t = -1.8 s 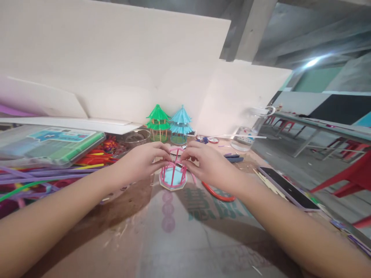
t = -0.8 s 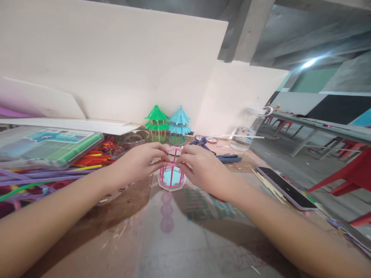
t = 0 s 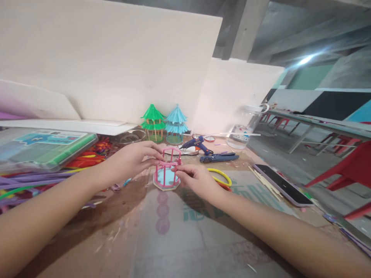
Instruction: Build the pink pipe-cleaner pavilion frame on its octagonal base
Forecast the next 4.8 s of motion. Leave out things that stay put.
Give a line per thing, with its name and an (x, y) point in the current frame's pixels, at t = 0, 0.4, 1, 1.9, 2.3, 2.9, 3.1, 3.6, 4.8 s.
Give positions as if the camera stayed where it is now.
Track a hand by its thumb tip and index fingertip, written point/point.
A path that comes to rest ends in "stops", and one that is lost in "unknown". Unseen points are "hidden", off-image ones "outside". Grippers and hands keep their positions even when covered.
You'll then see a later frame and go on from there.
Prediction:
left hand: (162, 158)/(163, 162) (164, 162)/(168, 155) (171, 167)/(177, 164) (170, 169)/(177, 165) (161, 161)/(170, 155) (162, 161)/(167, 163) (162, 161)/(166, 162) (165, 163)/(168, 164) (165, 163)/(169, 166)
right hand: (176, 173)/(171, 177) (174, 172)/(170, 176) (173, 173)/(169, 176) (174, 172)/(170, 177) (178, 171)/(177, 170) (167, 166)/(163, 167) (177, 160)/(173, 162) (172, 166)/(168, 166) (172, 165)/(169, 167)

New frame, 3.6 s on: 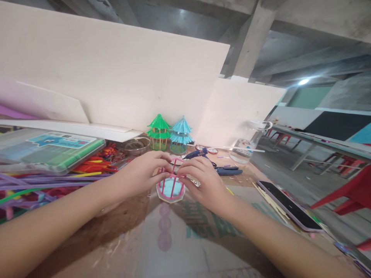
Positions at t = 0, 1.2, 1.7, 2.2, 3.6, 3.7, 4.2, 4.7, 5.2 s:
left hand: (172, 173)/(174, 174) (172, 173)/(175, 176) (172, 174)/(175, 177) (169, 171)/(173, 174) (174, 175)/(177, 176) (175, 175)/(176, 176) (173, 175)/(181, 174) (172, 178)/(170, 154) (168, 188)/(170, 160)
right hand: (179, 177)/(175, 176) (179, 176)/(175, 178) (179, 176)/(176, 179) (186, 170)/(182, 163) (176, 191)/(173, 196) (176, 191)/(173, 197) (176, 191)/(172, 195) (178, 188)/(174, 191) (191, 176)/(185, 174)

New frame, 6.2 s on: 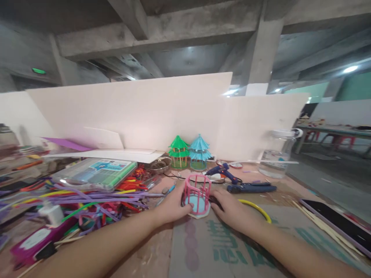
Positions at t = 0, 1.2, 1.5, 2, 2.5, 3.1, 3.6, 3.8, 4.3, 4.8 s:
left hand: (190, 207)/(195, 183) (192, 197)/(184, 169) (194, 200)/(193, 180) (190, 199)/(192, 176) (189, 203)/(193, 182) (194, 205)/(197, 181) stops
right hand: (211, 204)/(203, 196) (215, 197)/(206, 190) (212, 175)/(209, 172) (206, 173)/(201, 170) unknown

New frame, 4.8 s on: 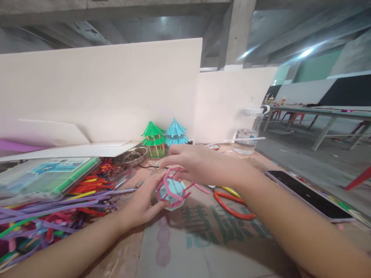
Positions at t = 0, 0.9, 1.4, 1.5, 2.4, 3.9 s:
left hand: (167, 200)/(168, 174) (167, 201)/(168, 176) (168, 201)/(169, 174) (168, 200)/(169, 174) (167, 202)/(167, 174) (167, 190)/(165, 174)
right hand: (174, 172)/(164, 171) (167, 174)/(166, 181) (170, 167)/(170, 172) (167, 165)/(169, 170) (172, 173)/(173, 177) (182, 161)/(185, 165)

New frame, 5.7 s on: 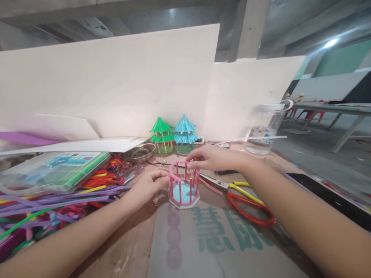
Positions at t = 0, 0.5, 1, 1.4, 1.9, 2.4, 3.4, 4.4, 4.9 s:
pink pipe-cleaner pavilion frame on octagonal base: (184, 185) (185, 185) (185, 185) (185, 185) (184, 187) (191, 189) (188, 190) (188, 188) (182, 177)
left hand: (174, 177)/(173, 181) (146, 146)/(145, 156) (154, 151)/(155, 163) (169, 186)/(170, 168) (180, 195)/(181, 169) (177, 196)/(182, 179) (176, 196)/(179, 181) (177, 194)/(179, 179) (172, 182)/(175, 177)
right hand: (187, 166)/(185, 167) (188, 164)/(200, 170) (191, 156)/(200, 163) (201, 148)/(205, 155) (201, 152)/(200, 157) (201, 151)/(202, 156) (176, 177)/(180, 180) (184, 169)/(186, 171) (190, 138)/(198, 149)

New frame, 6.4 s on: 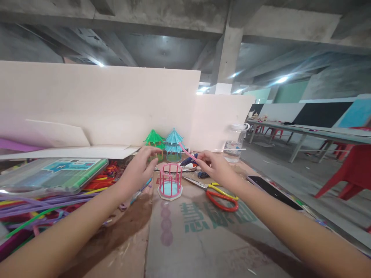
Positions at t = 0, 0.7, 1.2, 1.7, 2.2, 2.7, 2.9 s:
short pink pipe-cleaner piece: (188, 153) (184, 161) (181, 163) (185, 157) (184, 163) stops
left hand: (158, 158)/(162, 153) (177, 161)/(171, 165) (183, 163)/(171, 168) (178, 160)/(171, 165) (182, 164)/(174, 167) stops
right hand: (196, 160)/(197, 163) (189, 159)/(188, 162) (195, 162)/(188, 165) (199, 157)/(192, 159) (193, 163)/(187, 167) stops

